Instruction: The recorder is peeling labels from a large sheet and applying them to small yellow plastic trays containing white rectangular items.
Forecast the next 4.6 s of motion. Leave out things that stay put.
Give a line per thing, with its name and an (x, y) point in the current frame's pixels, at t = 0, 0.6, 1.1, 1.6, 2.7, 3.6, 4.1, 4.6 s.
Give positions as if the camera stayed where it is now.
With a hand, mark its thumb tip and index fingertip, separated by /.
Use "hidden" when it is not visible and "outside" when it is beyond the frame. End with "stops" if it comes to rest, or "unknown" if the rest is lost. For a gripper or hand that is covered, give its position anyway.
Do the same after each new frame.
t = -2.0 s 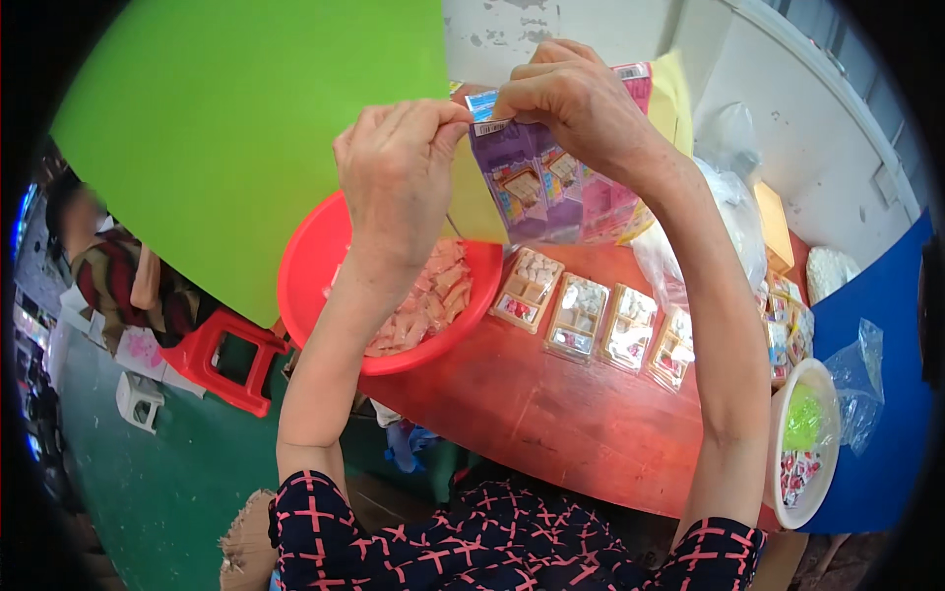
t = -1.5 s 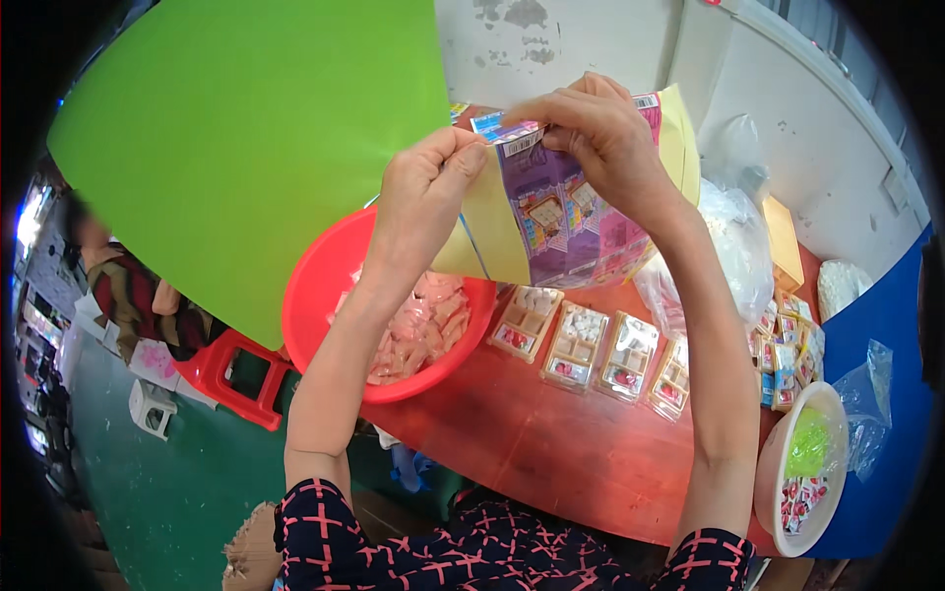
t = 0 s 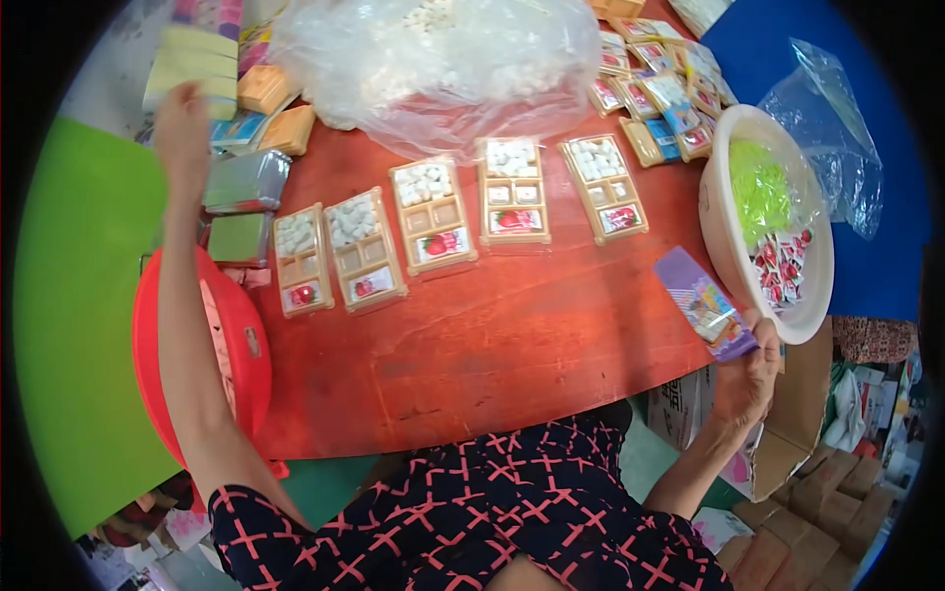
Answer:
large label sheet with yellow backing: (199, 52) (233, 74) stops
purple label strip: (706, 304) (685, 332) (666, 390) (628, 389) (718, 401) (690, 398) (692, 370) (691, 367)
yellow tray of white pieces: (605, 189) (603, 200) (613, 316) (606, 321) (606, 321) (598, 319) (599, 320) (605, 323)
clear plastic tray lid: (605, 189) (603, 200) (613, 316) (606, 321) stops
left hand: (211, 108)/(195, 101) (597, 183)/(604, 150) (591, 289)/(592, 246) (580, 384)/(563, 345) (575, 371)/(573, 319) (575, 284)/(565, 256) (575, 283)/(564, 258) (584, 295)/(568, 275)
right hand: (758, 356)/(754, 349) (735, 381)/(732, 369) (715, 415)/(714, 402) (666, 383)/(676, 373) (746, 437)/(763, 432) (707, 386)/(736, 369) (695, 341)/(704, 314) (690, 336)/(702, 306)

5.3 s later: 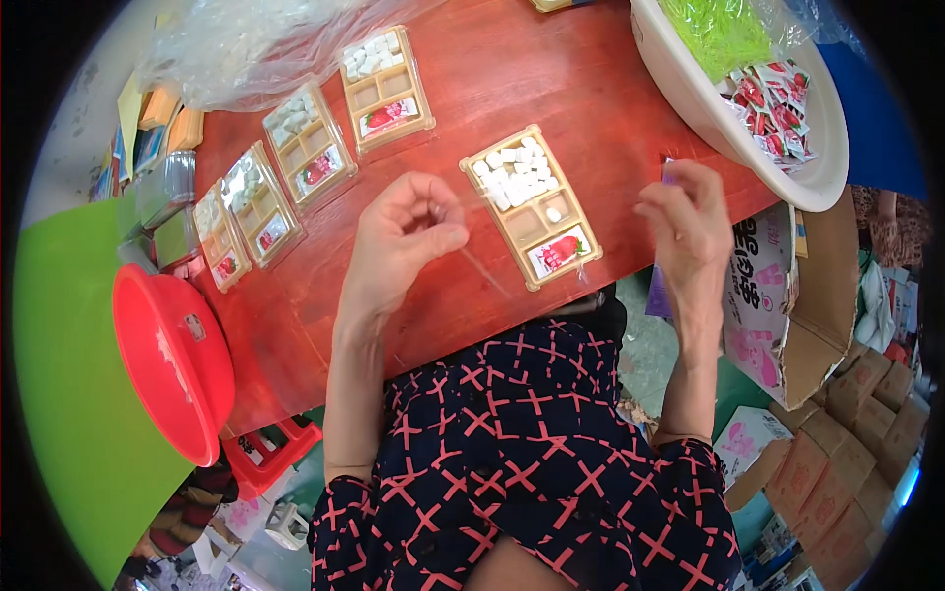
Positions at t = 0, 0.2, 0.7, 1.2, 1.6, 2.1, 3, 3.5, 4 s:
purple label strip: (661, 244) (658, 212) (658, 212) (658, 212) (658, 212) (658, 212) (658, 212) (667, 237) (698, 226)
clear plastic tray lid: (517, 251) (495, 296) (491, 290) (529, 238) (539, 206) (533, 207) (533, 209) (525, 208) (525, 208)
left hand: (465, 232)/(450, 204) (430, 271)/(413, 240) (425, 281)/(410, 253) (461, 225)/(447, 202) (501, 168)/(478, 154) (491, 168)/(478, 143) (519, 194)/(521, 139) (651, 311)/(637, 310) (697, 251)/(687, 266)
right hand: (645, 207)/(645, 182) (579, 218)/(577, 210) (554, 186)/(552, 181) (590, 217)/(583, 179) (583, 228)/(600, 182) (560, 239)/(572, 182) (698, 259)/(711, 256) (708, 253)/(712, 250) (748, 270)/(749, 263)

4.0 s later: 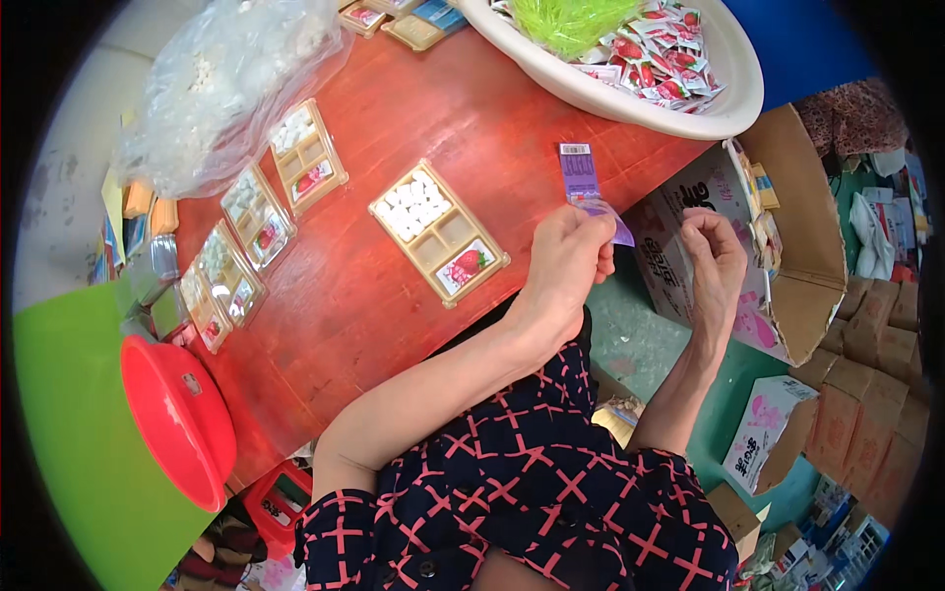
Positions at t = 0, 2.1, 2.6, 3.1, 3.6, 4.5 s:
purple label strip: (586, 195) (444, 264) (431, 260) (450, 251) (437, 241) (446, 333)
yellow tray of white pieces: (439, 232) (439, 232) (439, 232) (442, 230) (444, 233) (471, 308)
clear plastic tray lid: (439, 232) (439, 232) (439, 232) (442, 230) (444, 233) (471, 308)
left hand: (609, 222)/(603, 241) (409, 272)/(396, 305) (329, 240)/(398, 292) (429, 251)/(398, 288) (438, 254)/(397, 279) (449, 323)/(399, 309)
right hand: (688, 229)/(687, 222) (507, 199)/(522, 187) (504, 186)/(523, 176) (492, 205)/(532, 176) (477, 201)/(510, 169) (504, 314)/(537, 320)

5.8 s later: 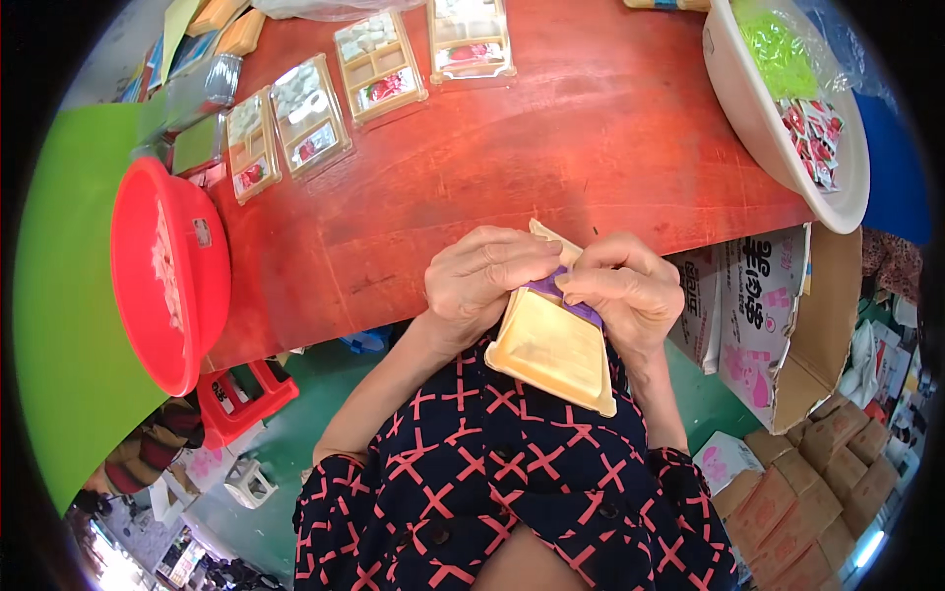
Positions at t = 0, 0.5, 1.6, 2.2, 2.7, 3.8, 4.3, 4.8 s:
yellow tray of white pieces: (554, 325) (550, 263) hidden hidden hidden hidden hidden hidden
yellow tray of white pieces: (253, 145) (253, 145) (253, 145) (262, 142) (280, 156) stops
yellow tray of white pieces: (309, 115) (309, 115) (309, 115) (309, 129) (336, 141) stops
yellow tray of white pieces: (380, 65) (380, 65) (380, 65) (380, 65) (403, 68) (461, 105) (464, 104) (468, 102)
yellow tray of white pieces: (470, 30) (470, 30) (470, 30) (470, 30) (470, 30) (542, 95) (537, 99) (491, 90)
left hand: (549, 284)/(554, 261) (512, 245)/(515, 222) (317, 197)/(312, 181) (300, 181)/(259, 159) (349, 182)/(303, 148) (456, 112)/(422, 58) (480, 157)/(442, 112) (515, 199)/(486, 125)
right hand: (565, 292)/(561, 276) (573, 313)/(531, 231) (237, 40)/(232, 22) (269, 120)/(257, 103) (342, 57)/(339, 29) (511, 78)/(496, 46) (517, 79)/(517, 58) (488, 42)/(499, 32)

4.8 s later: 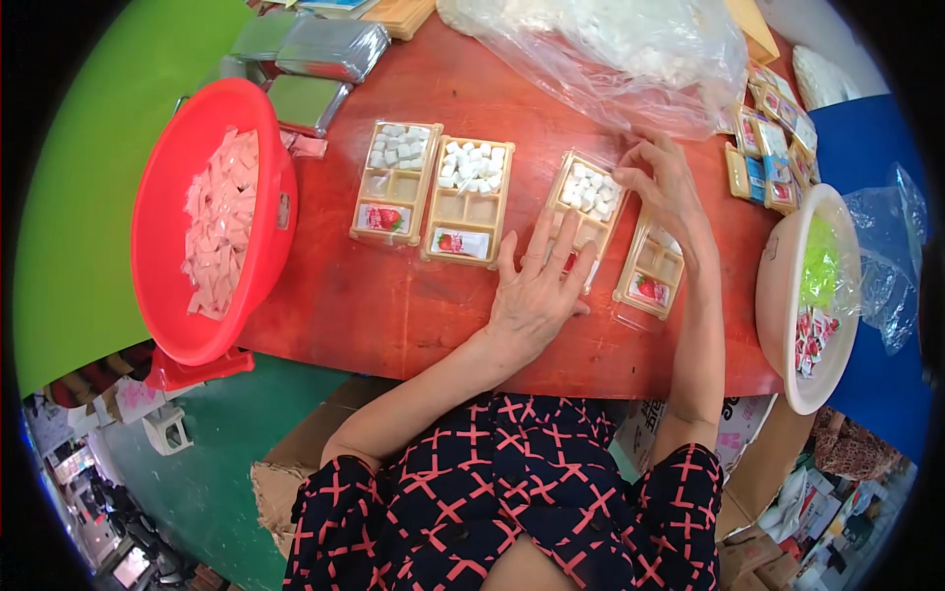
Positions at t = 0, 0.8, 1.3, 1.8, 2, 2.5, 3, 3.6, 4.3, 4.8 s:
large label sheet with yellow backing: outside outside outside outside outside outside outside outside hidden (75, 135)
yellow tray of white pieces: (580, 217) (567, 234) (571, 233) (575, 219) stops
left hand: (578, 314)/(592, 251) (488, 317)/(467, 257) (483, 322)/(467, 273) (508, 268)/(488, 217) (512, 269)/(490, 219) (421, 255)/(414, 249) (419, 252)/(409, 240) (279, 19)/(204, 17) (100, 177)/(101, 158) (78, 314)/(72, 282)
right hand: (621, 175)/(630, 167) (541, 180)/(550, 159) (529, 199)/(544, 176) (502, 131)/(509, 114) (499, 132)/(508, 122) outside outside outside unknown

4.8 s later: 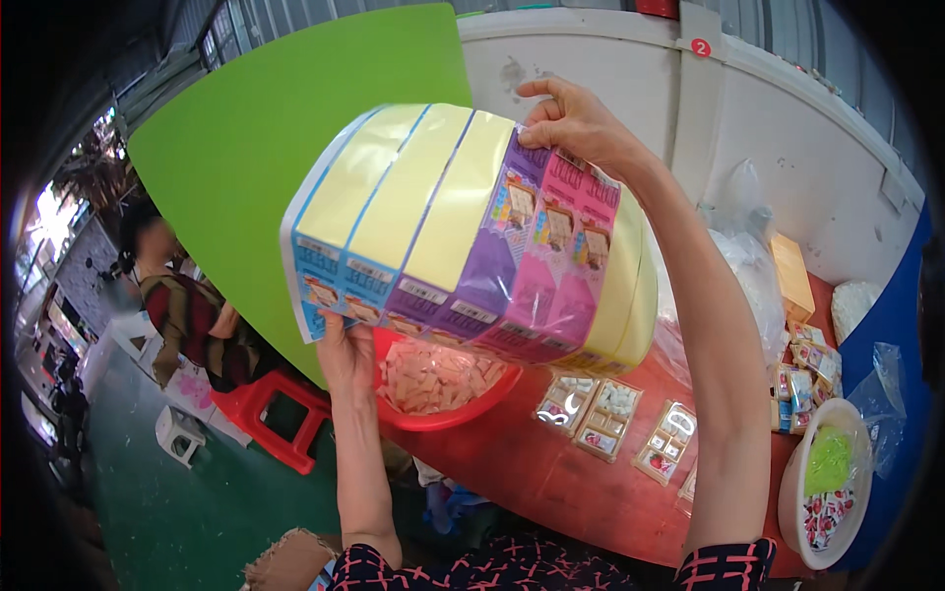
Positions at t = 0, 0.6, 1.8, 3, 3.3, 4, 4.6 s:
large label sheet with yellow backing: (472, 236) (520, 242) (488, 295) (508, 291) (511, 294) (511, 300) (406, 244)
purple label strip: (502, 229) (446, 304) (504, 316) (527, 328) (535, 321) (520, 325) (743, 442)
left hand: (322, 307)/(322, 284) (388, 294)/(377, 258) (483, 309)/(485, 311) (512, 334)/(512, 334) (516, 337)/(512, 333) (497, 312)/(507, 327) (355, 235)/(333, 240)
right hand: (520, 129)/(527, 85) (428, 270)/(420, 240) (522, 311)/(503, 288) (525, 327)/(529, 317) (529, 322)/(529, 306) (530, 329)/(528, 324) (796, 448)/(793, 436)

